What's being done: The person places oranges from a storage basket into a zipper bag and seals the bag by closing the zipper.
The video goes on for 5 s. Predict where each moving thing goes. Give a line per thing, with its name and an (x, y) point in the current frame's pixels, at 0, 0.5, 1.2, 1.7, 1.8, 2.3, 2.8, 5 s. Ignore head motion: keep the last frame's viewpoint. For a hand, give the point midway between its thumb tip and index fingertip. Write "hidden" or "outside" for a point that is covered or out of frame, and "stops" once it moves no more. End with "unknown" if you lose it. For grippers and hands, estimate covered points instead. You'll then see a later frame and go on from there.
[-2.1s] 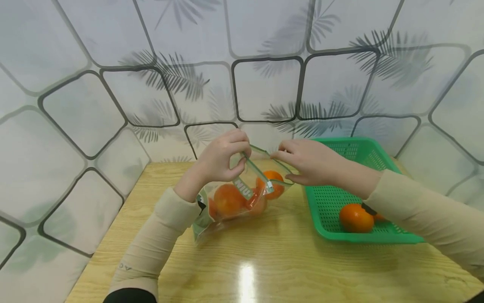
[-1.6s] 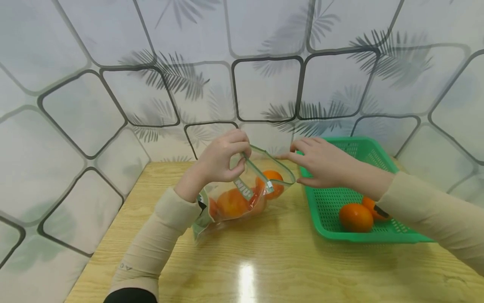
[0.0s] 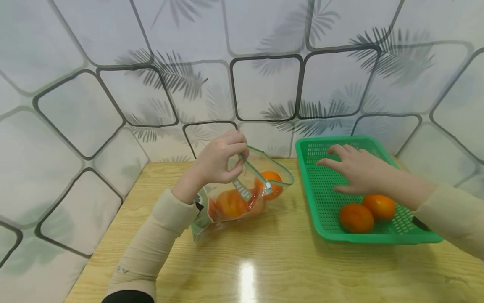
orange: (379, 207) (379, 207) (379, 207) (379, 207) (379, 207) (375, 205) (375, 206) (367, 189)
right hand: (324, 177) (337, 184) (352, 187) (361, 195) (363, 196) (365, 204) (371, 210) (362, 192)

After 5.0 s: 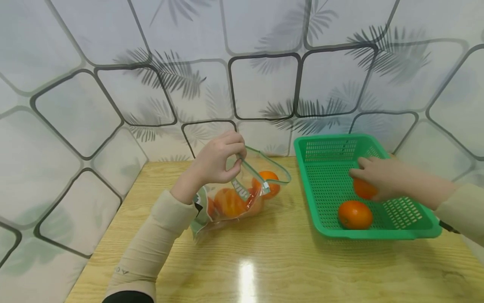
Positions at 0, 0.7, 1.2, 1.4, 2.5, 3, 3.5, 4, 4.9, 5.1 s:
orange: (365, 186) (350, 176) (337, 169) (329, 167) (300, 167) (291, 167) (286, 166) (277, 167) (267, 166) (265, 166)
right hand: (361, 189) (347, 179) (332, 172) (325, 171) (298, 170) (288, 169) (281, 168) (275, 170) (264, 171) (262, 172)

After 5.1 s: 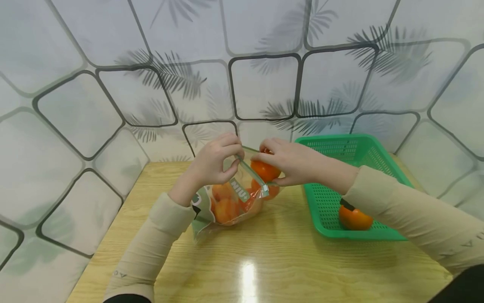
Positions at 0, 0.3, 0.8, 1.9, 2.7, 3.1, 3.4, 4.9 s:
orange: (265, 167) (262, 169) (231, 196) hidden hidden hidden hidden hidden
right hand: (262, 172) (258, 173) (257, 172) (275, 176) (297, 180) (310, 182) (318, 187) (339, 205)

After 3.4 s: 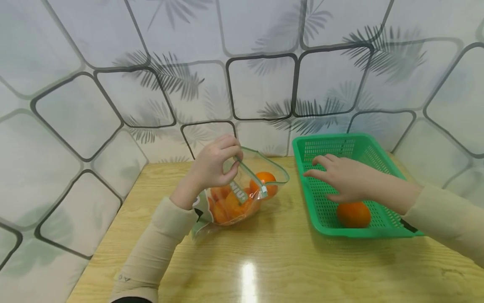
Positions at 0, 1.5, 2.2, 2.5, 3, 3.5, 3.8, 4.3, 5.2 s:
orange: (354, 215) (354, 215) (351, 213) (351, 214) (350, 213) (348, 206) (345, 202) (335, 191) (317, 180)
right hand: (316, 186) (337, 204) (343, 213) (345, 216) (345, 217) (342, 210) (339, 205) (330, 195) (312, 184)

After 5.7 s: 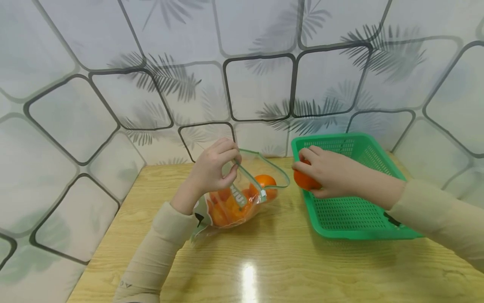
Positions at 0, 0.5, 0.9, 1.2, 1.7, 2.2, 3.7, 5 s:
clear zipper bag with green print: (236, 194) (236, 195) (236, 195) (235, 195) (235, 196) (235, 196) (236, 194) (253, 181)
orange: (306, 177) (292, 172) (285, 172) (281, 171) (271, 170) (263, 170) (247, 177) (252, 160)
right hand: (302, 180) (289, 176) (282, 175) (277, 174) (265, 175) (259, 175) (262, 178) (274, 139)

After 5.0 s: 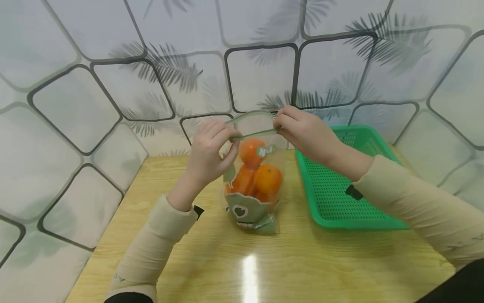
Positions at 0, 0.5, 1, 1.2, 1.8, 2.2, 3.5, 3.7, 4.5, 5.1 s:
clear zipper bag with green print: (254, 173) (257, 170) (260, 168) (259, 167) (258, 162) (257, 159) (253, 164) stops
orange: (253, 152) (252, 150) (254, 151) (255, 151) (251, 154) (248, 163) (246, 166) (246, 166) stops
left hand: (240, 138) (227, 132) (222, 131) (220, 132) (211, 126) (206, 122) (199, 132) (200, 132) (205, 128) (245, 118)
right hand: (275, 131) (280, 128) (283, 125) (284, 124) (293, 117) (300, 111) (295, 131) (294, 132) (291, 137) (289, 138)

